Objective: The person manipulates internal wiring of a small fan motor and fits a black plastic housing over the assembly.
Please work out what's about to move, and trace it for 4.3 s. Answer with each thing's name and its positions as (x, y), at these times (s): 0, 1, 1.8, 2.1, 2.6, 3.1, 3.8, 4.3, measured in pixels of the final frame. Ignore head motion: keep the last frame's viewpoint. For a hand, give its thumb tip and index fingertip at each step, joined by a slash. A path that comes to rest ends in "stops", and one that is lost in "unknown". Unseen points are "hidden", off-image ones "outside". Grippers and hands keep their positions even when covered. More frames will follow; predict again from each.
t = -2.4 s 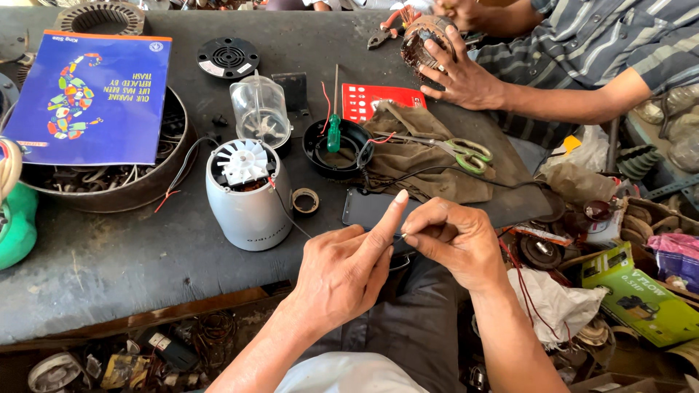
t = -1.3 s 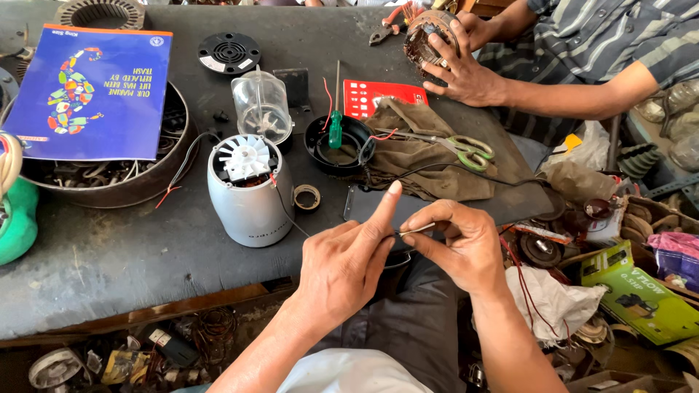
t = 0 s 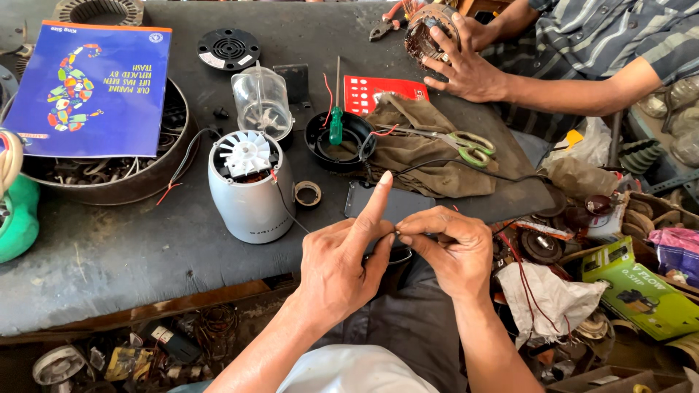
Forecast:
short white insulating sleeve: (404, 233) (412, 227) (401, 231) (405, 221) (406, 222) (408, 238) (417, 222) (409, 220)
left hand: (386, 236)/(382, 177) (381, 240)/(387, 181) (375, 232)/(378, 172) (385, 240)/(386, 177) (386, 239)/(383, 236) (388, 251)/(381, 248) (393, 243)/(379, 251) (394, 235)/(390, 234)
right hand: (402, 239)/(405, 229) (404, 236)/(406, 223) (401, 236)/(401, 226) (406, 226)/(408, 217) (410, 231)/(409, 216) (404, 246)/(407, 232) (415, 229)/(417, 208) (420, 217)/(431, 207)

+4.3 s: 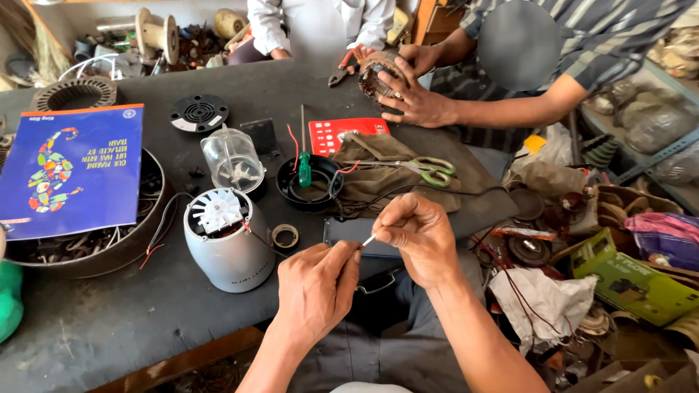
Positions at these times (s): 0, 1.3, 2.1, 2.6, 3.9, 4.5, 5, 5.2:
thin black motor lead wire: (280, 253) (275, 238) (274, 240) (271, 239) (274, 240) (272, 243) stops
short white insulating sleeve: (372, 238) (371, 233) (368, 237) (367, 237) (361, 242) stops
left hand: (358, 254)/(355, 253) (354, 246)/(354, 241) (355, 251)/(355, 242) (354, 251)/(354, 245) (351, 253)/(344, 254) (348, 250)/(345, 244) stops
right hand: (381, 235)/(390, 224) (374, 236)/(371, 228) (364, 246)/(371, 233) (368, 240)/(368, 230) (360, 247)/(367, 234) (362, 239)/(365, 226) (354, 245)/(363, 232) (354, 240)/(361, 231)

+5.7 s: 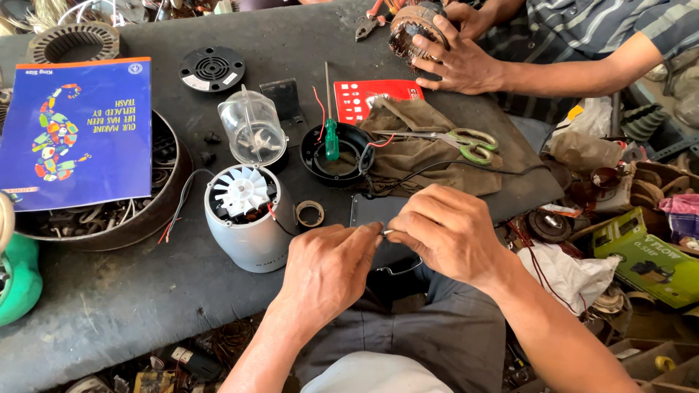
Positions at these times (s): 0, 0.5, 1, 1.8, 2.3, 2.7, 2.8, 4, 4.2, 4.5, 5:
left hand: (373, 241)/(375, 229) (374, 238)/(371, 234) (374, 237)/(366, 240) (373, 236)/(367, 237) (373, 239)/(370, 235) (374, 239)/(371, 235) (375, 239)/(372, 236) (368, 238)/(369, 226) stops
right hand: (386, 236)/(397, 225) (391, 230)/(393, 222) (384, 235)/(387, 222) (386, 235)/(392, 217) (388, 237)/(392, 208) (409, 234)/(411, 210) (401, 235)/(403, 217) (385, 231)/(387, 215) (385, 228)/(390, 221) (377, 235)/(389, 221) (382, 231)/(392, 220)

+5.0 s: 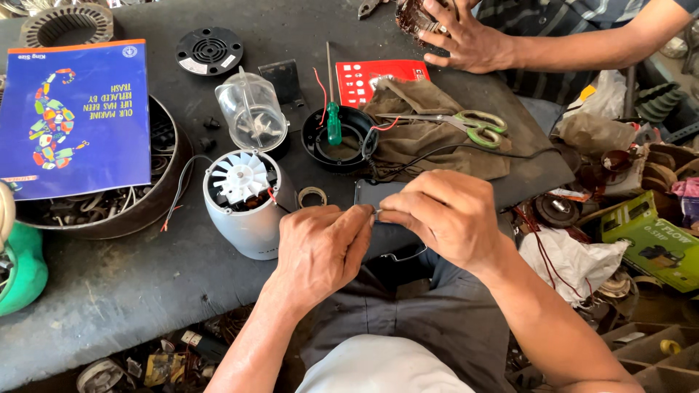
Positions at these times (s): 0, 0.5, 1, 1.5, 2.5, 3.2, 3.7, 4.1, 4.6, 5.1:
thin black motor lead wire: (285, 210) (285, 210) (285, 210) (297, 231) (321, 277) (341, 306) (322, 295) (329, 272) (330, 260) (326, 241)
short white insulating sleeve: (383, 213) (385, 213) (393, 211) (398, 232) (359, 303) (315, 266) (299, 260) (311, 258) (306, 233) (303, 218)
left hand: (370, 220)/(366, 214) (372, 223)/(368, 216) (370, 224)/(367, 215) (367, 241)/(369, 213) (346, 277)/(383, 302) (297, 233)/(337, 258) (338, 300)/(372, 314) (360, 295)/(354, 304) (357, 284)/(341, 304) (363, 280)/(346, 306)
right hand: (382, 217)/(391, 205) (384, 216)/(394, 205) (411, 217)/(410, 185) (421, 233)/(431, 221) (380, 328)/(400, 337) (369, 357)/(393, 369) (368, 360)/(382, 359) (327, 276)/(330, 256) (318, 248)/(322, 237) (312, 228)/(314, 217)

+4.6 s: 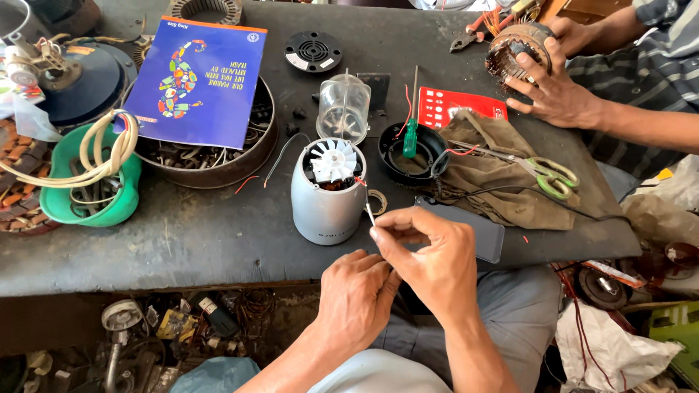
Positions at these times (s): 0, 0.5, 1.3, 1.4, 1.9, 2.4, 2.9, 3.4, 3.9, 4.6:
thin black motor lead wire: (381, 247) (381, 229) hidden hidden hidden hidden hidden hidden hidden hidden
short white insulating sleeve: (370, 215) (372, 201) (364, 195) (364, 193) (371, 183) (372, 185) (381, 185) (372, 183) (370, 183) (371, 203)
left hand: (401, 274)/(382, 288) (407, 272)/(386, 291) (407, 279)/(396, 273) (390, 264)/(382, 256) (352, 178)/(364, 134) (356, 179)/(360, 130) (357, 179)/(356, 128) (357, 178)/(357, 134) (357, 178)/(356, 135) (348, 238)/(343, 216)
right hand: (378, 230)/(383, 222) (378, 211)/(381, 202) (362, 195)/(371, 190) (362, 194)/(370, 187) (370, 190)/(373, 174) (371, 186)/(376, 174) (370, 187)/(374, 173) (371, 184)/(377, 175) (368, 183)/(376, 176) (383, 215)/(380, 200)

